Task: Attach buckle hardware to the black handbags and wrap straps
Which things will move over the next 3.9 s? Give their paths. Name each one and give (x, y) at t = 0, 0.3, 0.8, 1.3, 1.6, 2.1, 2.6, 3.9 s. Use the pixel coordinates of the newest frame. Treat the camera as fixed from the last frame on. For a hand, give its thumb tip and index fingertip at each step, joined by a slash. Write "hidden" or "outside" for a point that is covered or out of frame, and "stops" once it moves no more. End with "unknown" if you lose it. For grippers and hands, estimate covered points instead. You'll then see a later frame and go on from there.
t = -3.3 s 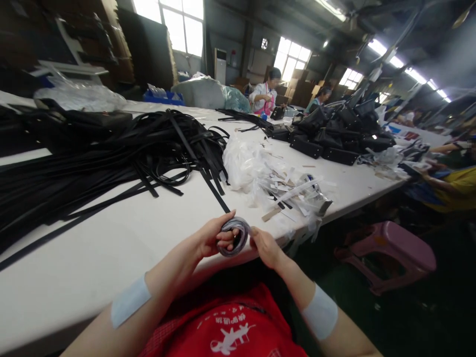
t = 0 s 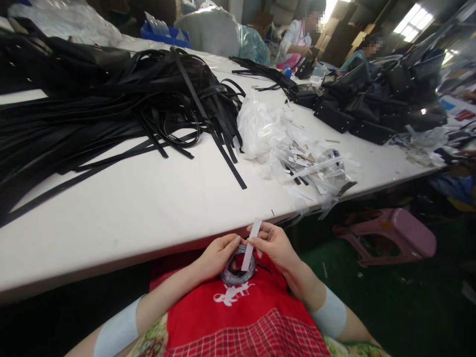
white cardboard strip: (251, 245) (246, 243) (241, 238) (238, 239) (237, 238) (237, 240) (243, 241) (245, 266)
brown-backed cardboard strip: hidden hidden hidden hidden hidden hidden (251, 214) (288, 190)
right hand: (248, 239)/(249, 232) (242, 239)/(246, 233) (242, 247)/(240, 237) (241, 245)/(236, 239) (241, 239)/(238, 243) (242, 239)/(238, 242) (253, 219)/(250, 220) (246, 266)/(248, 272)

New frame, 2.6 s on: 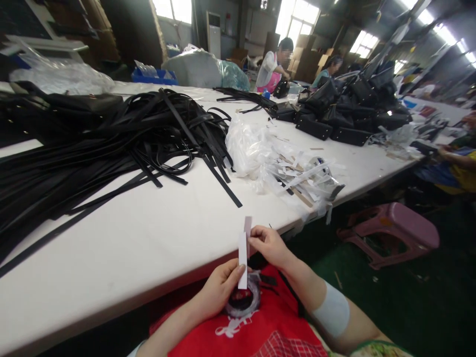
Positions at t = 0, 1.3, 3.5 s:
coiled strap in clear plastic sleeve: (242, 297) (240, 291) (237, 275)
white cardboard strip: (242, 261) (247, 287) (243, 272)
brown-backed cardboard strip: (248, 232) (279, 203) (279, 203)
right hand: (251, 236)/(249, 237) (250, 288)/(253, 294) (242, 248)/(241, 256)

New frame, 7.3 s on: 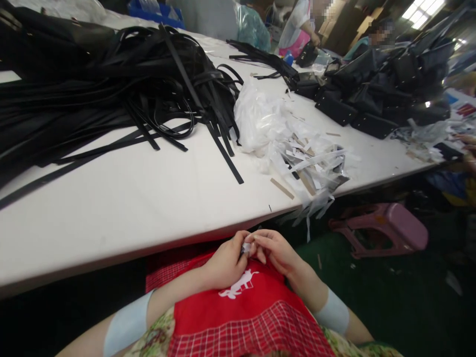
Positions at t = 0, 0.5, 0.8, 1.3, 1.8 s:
coiled strap in clear plastic sleeve: (246, 248) (244, 237) (241, 231) (234, 232) (226, 237)
white cardboard strip: (247, 246) (243, 242) (242, 232) (236, 235) (236, 242)
left hand: (247, 252)/(252, 239) (241, 245)/(246, 231) (237, 247)/(245, 252) (242, 249)/(243, 252) (240, 252)/(239, 256)
right hand: (253, 238)/(247, 244) (254, 243)/(249, 248) (264, 229)/(253, 238) (254, 240)/(248, 251) (248, 255)/(249, 260)

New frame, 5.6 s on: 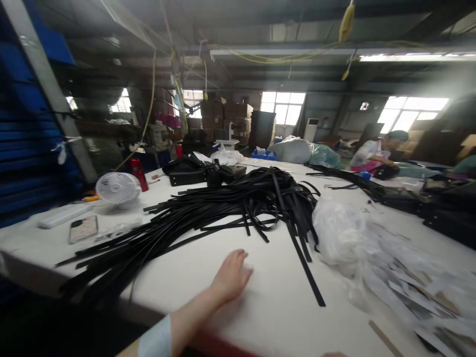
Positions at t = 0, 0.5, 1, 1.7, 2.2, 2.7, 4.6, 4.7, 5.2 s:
long clear plastic sleeve: hidden hidden (385, 287) (337, 339) outside outside outside (310, 354) outside
left hand: (249, 270)/(248, 257) (275, 242)/(276, 241) outside (334, 345)/(329, 355) outside outside outside/(317, 353) outside (320, 353)/outside

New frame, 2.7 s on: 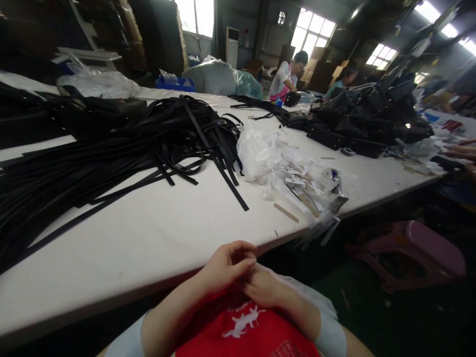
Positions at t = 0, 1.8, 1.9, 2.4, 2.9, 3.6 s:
long clear plastic sleeve: (279, 278) (235, 247) (232, 245) (234, 251) (227, 253) (205, 255)
long black strap: (218, 163) (218, 163) (218, 163) (218, 163) (218, 163) (206, 166)
left hand: (255, 261)/(256, 253) (239, 256)/(239, 241) (242, 255)/(239, 247) (237, 242)/(231, 250) (225, 242)/(225, 249) (206, 240)/(206, 251)
right hand: (235, 280)/(226, 289) (237, 260)/(239, 261) (238, 259)/(241, 262) (235, 263)/(235, 255) (226, 246)/(224, 255) (222, 219)/(226, 219)

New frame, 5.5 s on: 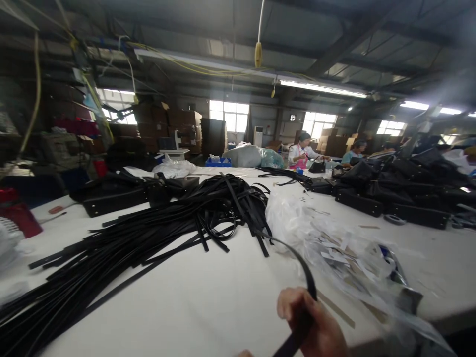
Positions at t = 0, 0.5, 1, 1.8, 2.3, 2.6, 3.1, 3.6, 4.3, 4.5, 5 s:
long clear plastic sleeve: hidden hidden hidden outside outside outside outside outside outside (252, 356) (251, 341)
long black strap: (305, 273) (358, 311) (348, 317) (326, 300) (317, 305) (322, 297) (310, 257) (290, 250) (290, 247) (278, 248) (275, 229)
right hand: (302, 297)/(285, 313) (301, 295)/(299, 317) (281, 324)/(262, 319) (298, 304)/(276, 313) (298, 306)/(273, 318) (297, 303)/(287, 306) (301, 250)/(280, 246) (283, 253)/(267, 248) (288, 232)/(274, 230) (272, 256)/(259, 253) (272, 236)/(261, 227)

